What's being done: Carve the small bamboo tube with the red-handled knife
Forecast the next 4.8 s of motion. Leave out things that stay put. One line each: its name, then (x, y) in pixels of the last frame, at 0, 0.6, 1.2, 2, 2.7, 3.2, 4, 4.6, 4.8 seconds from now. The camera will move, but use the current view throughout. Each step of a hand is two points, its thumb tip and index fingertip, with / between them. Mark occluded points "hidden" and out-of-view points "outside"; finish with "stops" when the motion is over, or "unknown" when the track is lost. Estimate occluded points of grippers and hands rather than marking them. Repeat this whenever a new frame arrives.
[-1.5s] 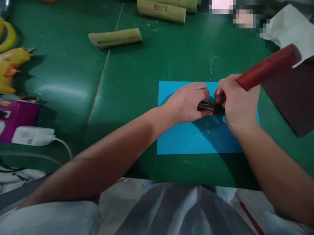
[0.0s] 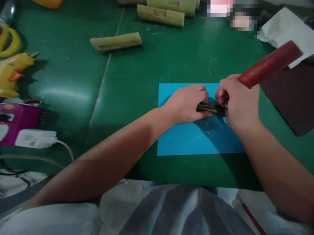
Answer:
red-handled carving knife: (257, 73) (251, 76) (249, 76) (246, 75) (251, 78) (252, 82) (254, 79) (243, 84) (251, 81)
right hand: (217, 83)/(224, 96) (212, 83)/(219, 95) (211, 85)/(221, 98) (210, 86)/(219, 94) (214, 84)/(219, 94) (214, 88)/(220, 96) (217, 86)/(222, 96) (209, 89)/(218, 96) (215, 87)/(222, 98)

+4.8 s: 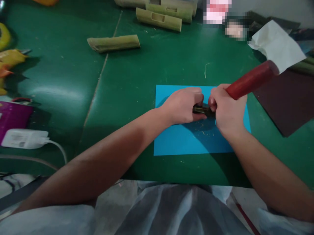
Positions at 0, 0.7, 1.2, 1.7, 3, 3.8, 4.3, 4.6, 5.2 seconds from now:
red-handled carving knife: (242, 86) (239, 85) (241, 84) (236, 83) (239, 81) (236, 81) (238, 81) (236, 81) (239, 81)
right hand: (210, 90)/(217, 101) (206, 90)/(214, 99) (209, 88)/(214, 98) (204, 89)/(214, 100) (205, 89)/(216, 99) (205, 90)/(214, 99) (208, 89)/(213, 97) stops

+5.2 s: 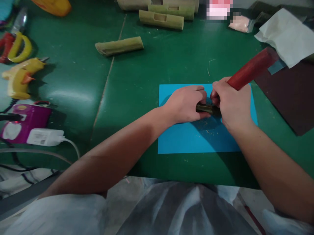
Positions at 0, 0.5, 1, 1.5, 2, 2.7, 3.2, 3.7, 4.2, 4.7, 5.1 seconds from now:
red-handled carving knife: (244, 76) (248, 76) (246, 77) (239, 78) (244, 77) (248, 76) (273, 83) (253, 84) (250, 86) (247, 84) (257, 76)
left hand: (205, 114)/(199, 109) (205, 114)/(199, 109) (204, 114)/(200, 108) (205, 114)/(202, 108) (205, 114)/(201, 108) (204, 115)/(201, 109) (204, 114)/(204, 110) (203, 114)/(207, 108) (205, 112)/(206, 106) stops
right hand: (212, 87)/(217, 94) (211, 84)/(219, 97) (211, 86)/(217, 94) (209, 88)/(218, 96) (211, 84)/(217, 94) (213, 85)/(221, 99) (223, 81)/(229, 98) (214, 85)/(222, 99) (212, 89)/(218, 99) (215, 90)/(220, 98) (218, 81)/(224, 95)

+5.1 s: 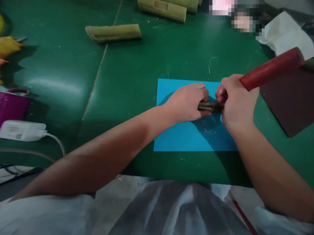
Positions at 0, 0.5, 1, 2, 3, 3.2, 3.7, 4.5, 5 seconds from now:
red-handled carving knife: (258, 77) (249, 77) (253, 76) (257, 77) (261, 88) (257, 89) (255, 89) (251, 80) (256, 82)
right hand: (219, 80)/(224, 94) (214, 85)/(221, 95) (218, 82)/(223, 94) (218, 82)/(223, 96) (232, 80)/(231, 94) (227, 85)/(226, 94) (223, 82)/(224, 94) (220, 72)/(228, 92) (223, 72)/(224, 92)

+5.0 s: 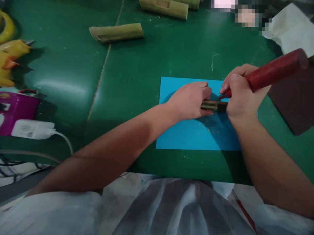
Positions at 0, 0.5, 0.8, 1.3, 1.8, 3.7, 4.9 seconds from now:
red-handled carving knife: (261, 78) (255, 75) (261, 75) (262, 78) (262, 79) (251, 73) (265, 81)
right hand: (226, 69)/(227, 89) (221, 72)/(232, 92) (228, 67)/(230, 88) (229, 67)/(229, 89) (226, 73)/(227, 91) (215, 69)/(224, 83) (230, 71)/(229, 89)

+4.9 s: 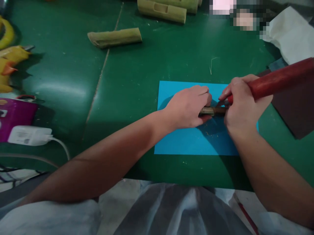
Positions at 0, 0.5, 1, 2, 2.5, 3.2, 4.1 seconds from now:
red-handled carving knife: (265, 86) (260, 85) (248, 88) (259, 82) (255, 77) (259, 76) (260, 73)
right hand: (230, 75)/(228, 93) (225, 75)/(227, 92) (211, 81)/(218, 94) (223, 73)/(224, 90) (221, 74)/(224, 92) (223, 69)/(225, 87) (225, 65)/(226, 86)

